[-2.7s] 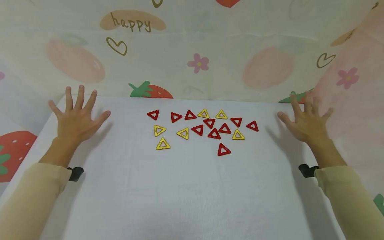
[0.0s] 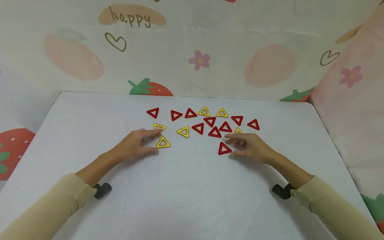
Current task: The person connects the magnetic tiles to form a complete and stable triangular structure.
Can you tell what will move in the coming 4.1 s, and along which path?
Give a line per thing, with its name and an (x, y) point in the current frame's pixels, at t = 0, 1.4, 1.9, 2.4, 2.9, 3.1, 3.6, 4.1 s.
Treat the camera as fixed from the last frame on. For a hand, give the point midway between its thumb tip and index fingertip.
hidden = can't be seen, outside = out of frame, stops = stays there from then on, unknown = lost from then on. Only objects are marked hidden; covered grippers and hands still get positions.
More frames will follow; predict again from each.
yellow triangular magnetic tile: (163, 143) (168, 147) (172, 149) (176, 149) (181, 151) (183, 152) (186, 153) (188, 154)
red triangular magnetic tile: (224, 149) (220, 150) (215, 150) (212, 152) (209, 153) (208, 152) (206, 152) (204, 153)
left hand: (161, 140) (168, 141) (171, 142) (175, 144) (180, 146) (182, 146) (184, 147) (187, 148)
right hand: (222, 145) (216, 145) (213, 146) (210, 147) (207, 148) (207, 149) (204, 150) (201, 151)

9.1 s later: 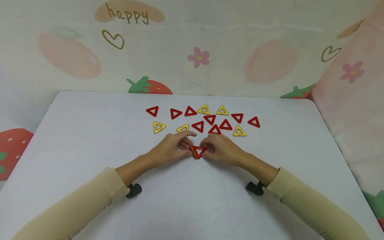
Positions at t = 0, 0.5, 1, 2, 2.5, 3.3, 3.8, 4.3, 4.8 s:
yellow triangular magnetic tile: (239, 131) (239, 131) (239, 131) (239, 131) (239, 131) (239, 131) (239, 131) (236, 136) (229, 141)
right hand: (198, 149) (197, 150) (198, 151) (197, 151) (203, 145) (236, 130) (236, 131) (232, 134) (226, 138)

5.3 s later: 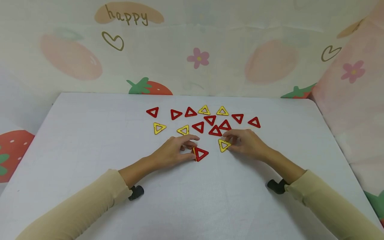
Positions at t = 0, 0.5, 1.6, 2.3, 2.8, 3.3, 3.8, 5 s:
yellow triangular magnetic tile: (223, 145) (217, 146) (209, 147) (207, 148) (206, 147) (206, 149) (206, 149) (202, 151)
right hand: (221, 142) (214, 143) (206, 143) (205, 143) (206, 145) (206, 145) (206, 146) (199, 150)

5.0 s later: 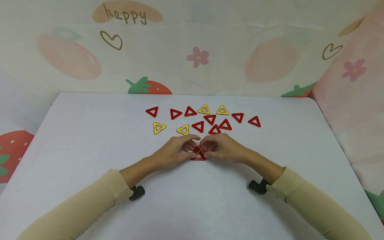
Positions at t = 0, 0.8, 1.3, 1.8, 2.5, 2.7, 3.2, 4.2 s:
left hand: (196, 145) (195, 145) (195, 145) (194, 145) (196, 147) (195, 147) (194, 145) (183, 125)

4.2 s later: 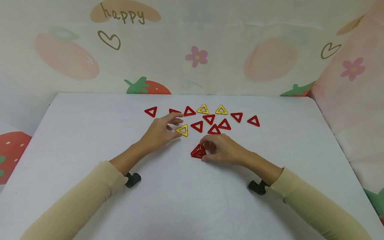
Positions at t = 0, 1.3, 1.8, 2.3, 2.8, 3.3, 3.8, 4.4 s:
yellow triangular magnetic tile: (183, 130) (184, 131) (185, 134) (187, 141) (188, 143) (188, 144) stops
left hand: (182, 125) (185, 127) (185, 129) (187, 135) (189, 138) stops

